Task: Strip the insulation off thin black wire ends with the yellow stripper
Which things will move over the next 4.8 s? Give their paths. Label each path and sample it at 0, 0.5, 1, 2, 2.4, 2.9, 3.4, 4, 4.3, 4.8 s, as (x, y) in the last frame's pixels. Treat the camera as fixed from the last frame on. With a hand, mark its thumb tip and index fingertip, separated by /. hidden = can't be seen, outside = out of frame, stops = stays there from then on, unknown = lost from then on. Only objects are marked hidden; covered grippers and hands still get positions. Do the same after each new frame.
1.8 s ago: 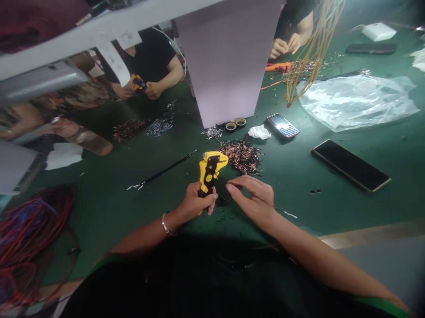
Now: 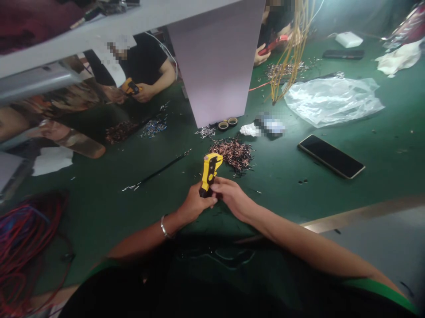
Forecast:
thin black wire: (232, 184) (238, 179) (264, 188) (255, 189) (256, 186) (255, 190) (258, 195) (269, 190) (262, 195) (259, 195)
left hand: (217, 200)/(213, 194) (218, 201)/(215, 195) (218, 201)/(215, 194) (218, 197)/(214, 195) (220, 200)/(217, 194) (219, 196)/(215, 193) (219, 196)/(213, 197) (217, 201)/(220, 189) (219, 204)/(222, 191) (221, 203)/(219, 195)
right hand: (212, 186)/(210, 187) (239, 172)/(232, 177) (233, 177)/(228, 173) (225, 180)/(221, 176) (228, 178)/(224, 174) (232, 181)/(227, 181) (236, 181)/(232, 188) (242, 177)/(239, 186) (238, 179)/(236, 188) (236, 181)/(233, 190)

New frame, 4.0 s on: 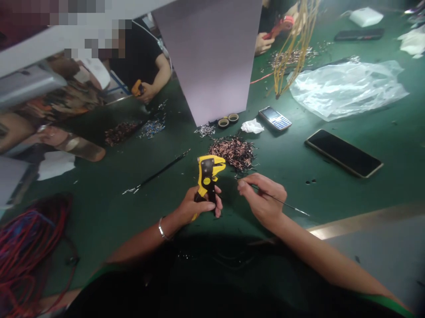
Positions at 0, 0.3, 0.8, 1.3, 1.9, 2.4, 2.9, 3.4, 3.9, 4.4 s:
thin black wire: (272, 196) (264, 201) (261, 201) (261, 198) (273, 191) (273, 190) (268, 193) stops
left hand: (216, 206)/(220, 193) (217, 210)/(221, 195) (220, 209)/(219, 200) (220, 201)/(212, 202) (213, 211)/(221, 197) (212, 212)/(221, 197) (212, 213)/(221, 197) (217, 216)/(223, 198) (221, 211)/(219, 204) (220, 206)/(213, 204)

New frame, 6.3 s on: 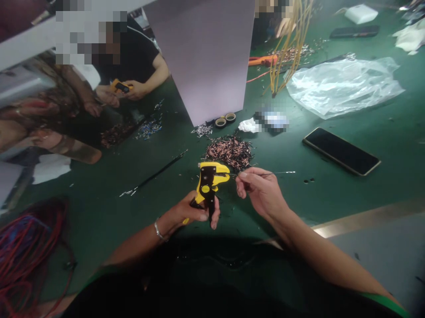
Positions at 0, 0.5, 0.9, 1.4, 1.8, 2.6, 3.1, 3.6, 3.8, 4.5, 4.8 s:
yellow and black wire stripper: (206, 188) (205, 187) (205, 188) (204, 189) (197, 177) (195, 176) (195, 176) (200, 181) (203, 184) stops
thin black wire: (260, 174) (260, 175) (259, 173) (256, 174) (264, 177) (247, 187) (267, 175) (256, 197) (248, 205) (243, 209) (243, 208)
left hand: (207, 220)/(218, 209) (210, 219)/(216, 210) (214, 219)/(214, 212) (215, 218)/(213, 212) (208, 205)/(210, 197) (210, 200)/(209, 194) (207, 203)/(208, 195) (207, 213)/(216, 199) (210, 216)/(218, 201) (216, 210)/(214, 205) (217, 205)/(209, 208)
right hand: (239, 175)/(241, 182) (238, 175)/(240, 182) (239, 175)/(240, 182) (237, 174)/(239, 182) (239, 174)/(240, 182) (219, 195)/(224, 200) (238, 180)/(240, 188) (235, 187)/(232, 196) (229, 193)/(223, 200) (225, 196)/(220, 201) (225, 195)/(220, 201)

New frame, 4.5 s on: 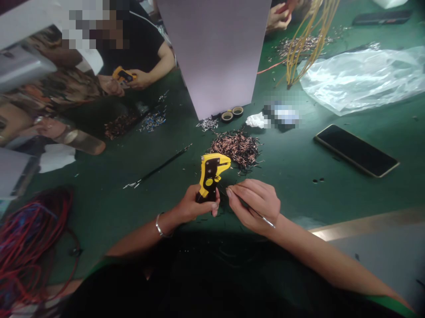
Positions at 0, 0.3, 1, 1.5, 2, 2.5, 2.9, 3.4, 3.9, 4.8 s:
yellow and black wire stripper: (209, 180) (207, 180) (207, 178) (210, 186) (209, 185) (209, 187) (206, 182) (193, 165) (196, 166) (200, 169)
thin black wire: (250, 207) (249, 206) (281, 177) (260, 170) (259, 171) (258, 170) (256, 168) (260, 175) (245, 187) (247, 187)
left hand: (221, 206)/(218, 201) (220, 201)/(212, 204) (212, 209)/(220, 197) (211, 221)/(223, 207) (213, 217)/(221, 208) (218, 217)/(217, 212) (216, 213)/(214, 207) (209, 191)/(208, 184) (214, 191)/(211, 184) (216, 196)/(214, 187)
right hand: (231, 192)/(226, 198) (230, 191)/(225, 197) (252, 169)/(249, 177) (243, 169)/(244, 177) (242, 170)/(243, 178) (244, 170)/(245, 178) (245, 168)/(247, 176) (245, 174)/(247, 180) (230, 191)/(232, 196) (231, 189)/(234, 194)

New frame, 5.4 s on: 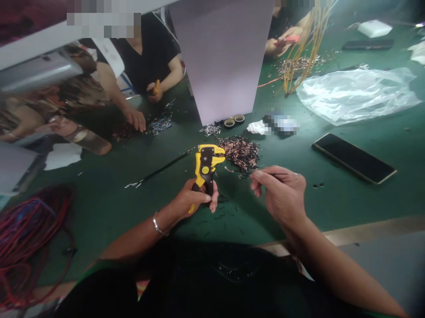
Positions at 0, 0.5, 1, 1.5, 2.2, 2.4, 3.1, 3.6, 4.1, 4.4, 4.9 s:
yellow and black wire stripper: (205, 170) (211, 180) (214, 182) (214, 182) (215, 183) (215, 184) (216, 185) (215, 187) (214, 180) (215, 185) (215, 187)
thin black wire: (272, 174) (275, 174) (274, 174) (270, 186) (247, 207) (245, 208) (243, 209) (243, 210) (272, 181) (263, 174) (260, 174)
left hand: (212, 200)/(215, 190) (212, 214)/(224, 200) (212, 217)/(226, 203) (212, 217)/(226, 203) (217, 217)/(222, 210) (219, 216)/(218, 211) (226, 211)/(222, 212) (225, 211)/(215, 209) (215, 212)/(222, 203) (213, 222)/(226, 209) (216, 222)/(226, 212)
right hand: (252, 174)/(253, 182) (257, 170)/(258, 177) (256, 170)/(256, 177) (253, 177)/(249, 185) (235, 193)/(230, 199) (233, 195)/(229, 200) (231, 197)/(228, 202) (231, 197)/(227, 202) (250, 177)/(248, 182) (248, 173)/(248, 178) (244, 174)/(247, 182)

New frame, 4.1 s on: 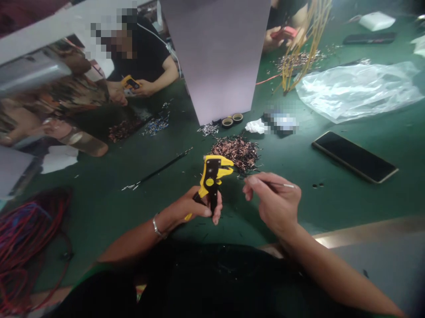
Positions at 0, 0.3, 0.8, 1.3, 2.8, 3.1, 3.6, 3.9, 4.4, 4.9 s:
yellow and black wire stripper: (210, 182) (211, 188) (211, 190) (209, 190) (196, 170) (192, 169) (195, 169) (195, 171) (205, 178) (212, 187)
thin black wire: (269, 183) (259, 176) (256, 177) (253, 172) (237, 192) (235, 193) (237, 192) (237, 193) (250, 184) (240, 193)
left hand: (211, 216)/(219, 206) (209, 227)/(222, 213) (212, 227)/(222, 216) (218, 224)/(217, 217) (212, 197)/(212, 191) (209, 196)/(208, 188) (210, 196)/(209, 187) (210, 197)/(208, 189) (212, 211)/(220, 197) (219, 219)/(224, 212)
right hand: (246, 179)/(244, 185) (244, 175)/(244, 180) (240, 177)/(243, 184) (242, 174)/(245, 183) (221, 197)/(226, 200) (221, 197)/(227, 202) (223, 197)/(229, 201) (223, 197)/(230, 201) (236, 181)/(237, 188) (231, 187)/(227, 197)

